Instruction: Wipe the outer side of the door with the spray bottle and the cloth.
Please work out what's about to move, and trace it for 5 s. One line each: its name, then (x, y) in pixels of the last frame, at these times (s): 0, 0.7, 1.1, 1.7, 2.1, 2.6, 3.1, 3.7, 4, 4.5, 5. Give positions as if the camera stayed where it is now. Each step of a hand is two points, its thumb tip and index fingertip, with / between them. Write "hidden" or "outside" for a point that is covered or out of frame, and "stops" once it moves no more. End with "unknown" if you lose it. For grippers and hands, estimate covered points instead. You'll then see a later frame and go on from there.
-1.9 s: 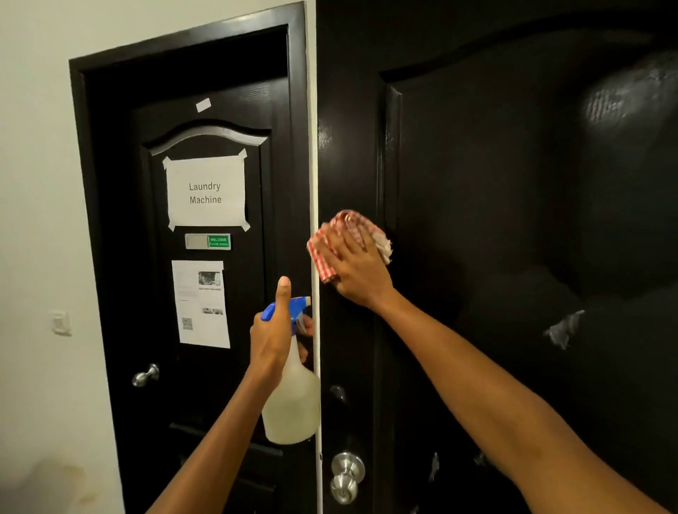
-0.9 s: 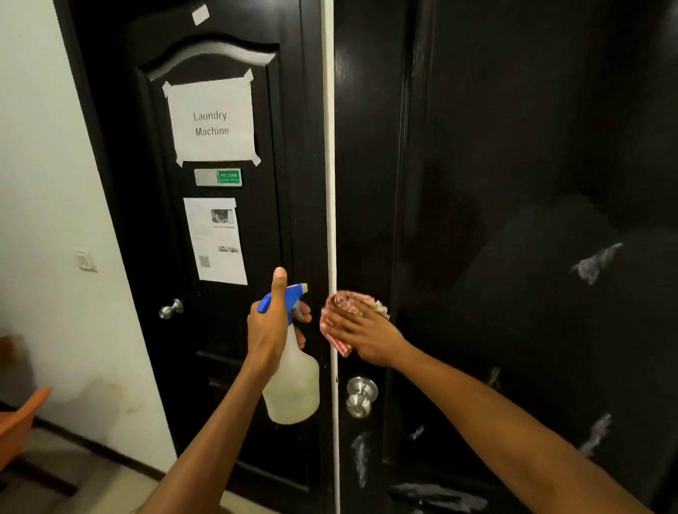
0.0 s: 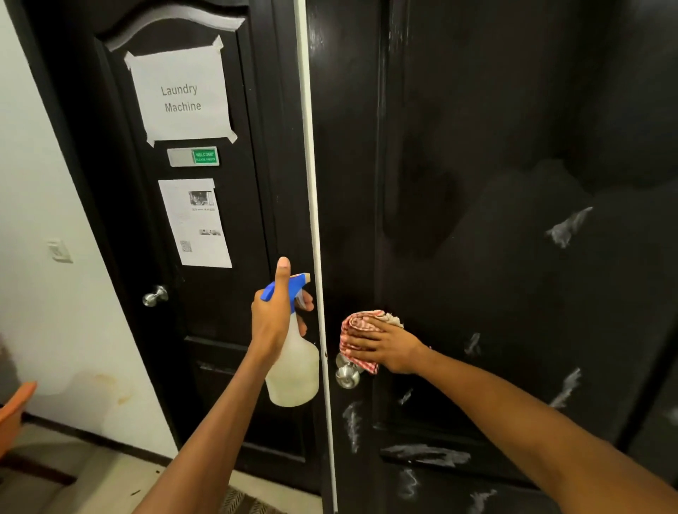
white spray bottle with blue nozzle: (292, 355) (336, 340) (344, 355) (404, 298) (409, 273) (383, 288) (427, 286) (455, 308) (436, 332) (394, 382) (385, 402)
red and white checkered cloth: (368, 338) (405, 248) (433, 288) (529, 242) (519, 211) (433, 232) (613, 174) outside (461, 295) (518, 201) (419, 377)
left hand: (284, 263)/(310, 295) (331, 242)/(356, 268) (343, 257)/(363, 296) (393, 198)/(417, 234) (395, 174)/(415, 206) (367, 191)/(388, 217) (427, 185)/(445, 223) (455, 210)/(471, 233) (424, 241)/(440, 261) (370, 298)/(392, 323) (363, 314)/(384, 335)
right hand: (384, 358)/(351, 350) (408, 276)/(386, 242) (448, 319)/(416, 294) (502, 268)/(526, 225) (487, 229)/(510, 190) (439, 257)/(410, 231) (564, 181)/(614, 151) (634, 205)/outside (460, 324)/(442, 290) (490, 220)/(506, 186) (449, 398)/(414, 382)

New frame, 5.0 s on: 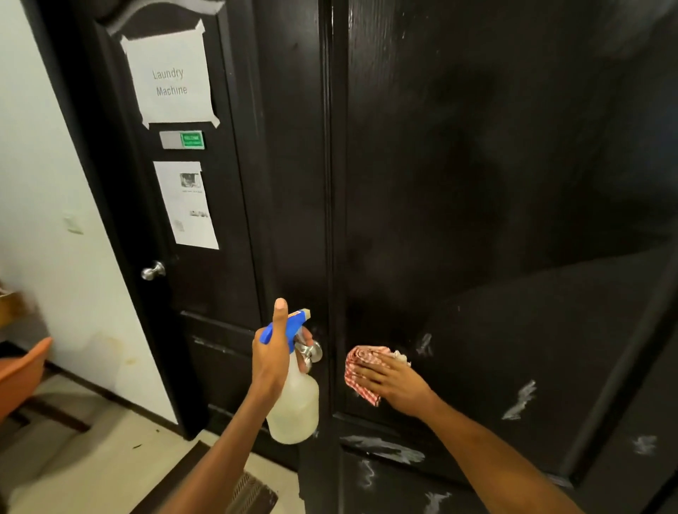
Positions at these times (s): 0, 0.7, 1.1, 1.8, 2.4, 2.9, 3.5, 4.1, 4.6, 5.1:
white spray bottle with blue nozzle: (293, 391) (356, 384) (387, 394) (501, 317) (560, 230) (623, 243) outside outside (673, 112) outside
red and white checkered cloth: (372, 372) (441, 338) (454, 354) (621, 296) outside outside outside outside outside outside
left hand: (281, 303)/(311, 326) (345, 299)/(371, 313) (380, 303)/(405, 320) (525, 210)/(539, 246) (612, 85)/(605, 161) outside outside outside outside outside
right hand: (399, 396)/(365, 376) (445, 369)/(421, 332) (466, 383)/(438, 346) (583, 317)/(614, 280) outside outside outside outside outside outside

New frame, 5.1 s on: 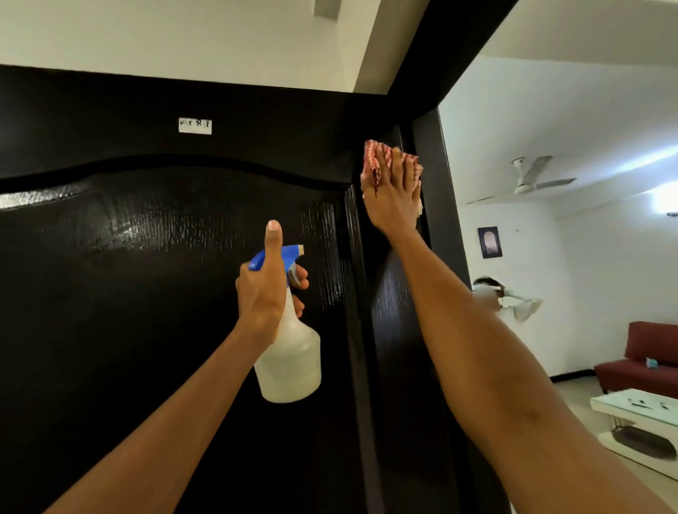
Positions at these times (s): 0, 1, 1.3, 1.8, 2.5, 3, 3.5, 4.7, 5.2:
white spray bottle with blue nozzle: (288, 342) outside outside outside outside outside outside outside outside
red and white checkered cloth: (392, 174) (391, 410) outside (381, 419) outside outside outside outside outside
left hand: (272, 225)/(304, 276) (273, 492)/(309, 508) outside outside outside outside outside outside outside
right hand: (366, 176)/(389, 152) (356, 422)/(381, 390) outside (353, 442)/(374, 402) outside outside outside outside outside

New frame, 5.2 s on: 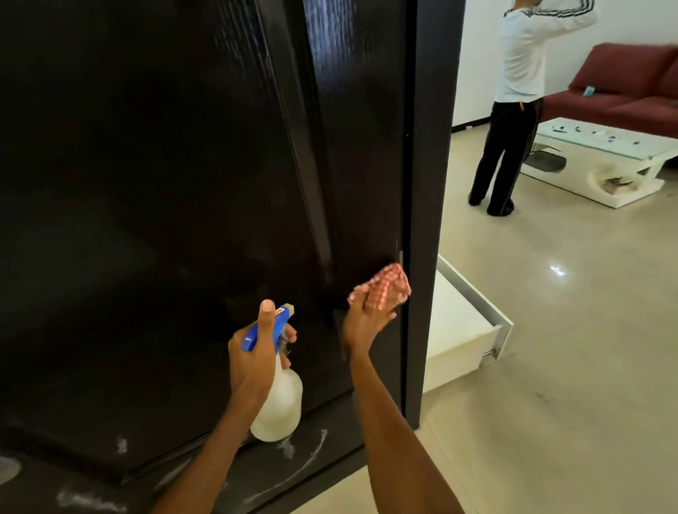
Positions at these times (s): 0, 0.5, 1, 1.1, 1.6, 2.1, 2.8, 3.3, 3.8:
white spray bottle with blue nozzle: (278, 388) (288, 381) (292, 384) (287, 392) (262, 426) (264, 444) (261, 458) (226, 498) outside
red and white checkered cloth: (383, 288) (374, 253) (398, 314) (387, 297) (378, 326) (369, 327) (370, 335) (268, 343) (317, 309)
left hand: (266, 307)/(292, 337) (267, 311)/(293, 319) (270, 314)/(299, 326) (263, 321)/(292, 333) (235, 359)/(265, 362) (233, 396)/(266, 391) (213, 432)/(253, 428) (176, 485)/(215, 455) (184, 495)/(218, 467)
right hand: (366, 285)/(397, 288) (346, 252)/(390, 246) (389, 302)/(402, 309) (373, 292)/(383, 295) (361, 326)/(381, 325) (348, 338)/(368, 321) (356, 346)/(374, 326) (253, 363)/(245, 343) (288, 326)/(304, 296)

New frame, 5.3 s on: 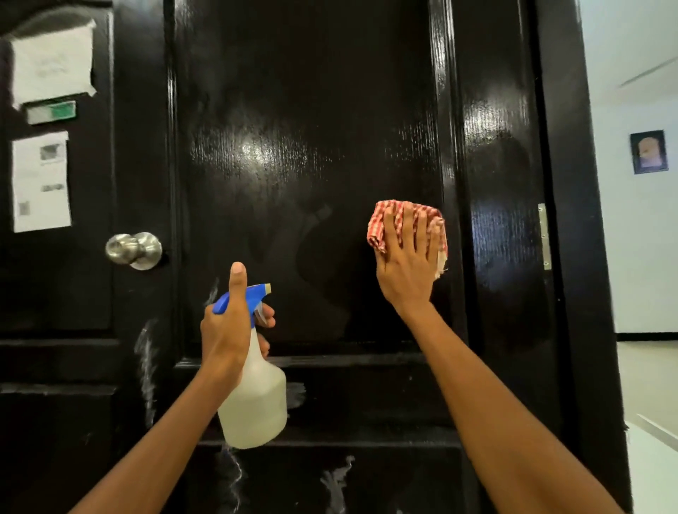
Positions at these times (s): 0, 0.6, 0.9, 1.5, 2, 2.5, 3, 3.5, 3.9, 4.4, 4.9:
white spray bottle with blue nozzle: (253, 384) (195, 374) (179, 385) (147, 397) (84, 404) (59, 405) (42, 405) (58, 402) (11, 430) (22, 404) outside
red and white checkered cloth: (407, 233) (368, 163) (269, 320) (304, 187) (250, 245) (184, 340) (233, 217) (213, 275) (182, 340) (179, 205) (136, 318)
left hand: (238, 266)/(271, 312) (182, 252)/(219, 300) (163, 265)/(203, 309) (134, 275)/(176, 317) (73, 284)/(121, 329) (37, 286)/(97, 335) (41, 293)/(86, 339) (55, 297)/(95, 340) (12, 318)/(59, 359) (15, 293)/(68, 333) outside/(49, 365)
right hand: (380, 246)/(393, 210) (353, 182)/(354, 147) (273, 342)/(244, 320) (289, 206)/(280, 169) (260, 261)/(232, 246) (196, 356)/(169, 349) (228, 236)/(217, 198) (210, 301)/(193, 262) (188, 367)/(156, 334) (175, 226)/(160, 191) (140, 341)/(110, 314)

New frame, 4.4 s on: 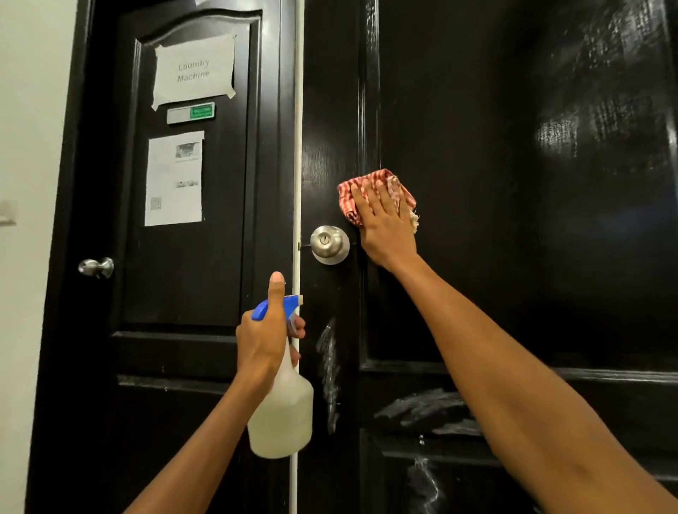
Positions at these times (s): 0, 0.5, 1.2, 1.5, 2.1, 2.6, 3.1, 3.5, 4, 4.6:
white spray bottle with blue nozzle: (281, 395) (265, 434) (255, 504) outside outside (329, 488) (325, 491) (292, 482) outside outside
red and white checkered cloth: (377, 200) (327, 314) (342, 327) (339, 364) (431, 372) (486, 384) (394, 368) (368, 292) (355, 324) (479, 374)
left hand: (278, 278)/(298, 324) (266, 309)/(289, 356) (255, 368)/(281, 408) (263, 381)/(288, 423) (291, 394)/(318, 438) (321, 363)/(345, 412) (321, 359)/(339, 408) (287, 350)/(307, 394) (284, 375)/(305, 419) (345, 378)/(360, 433)
right hand: (368, 222)/(360, 185) (331, 338)/(303, 308) (349, 356)/(323, 324) (342, 396)/(315, 360) (435, 404)/(421, 363) (457, 411)/(474, 370) (381, 398)/(378, 354) (345, 311)/(358, 273) (341, 351)/(340, 307) (479, 411)/(458, 366)

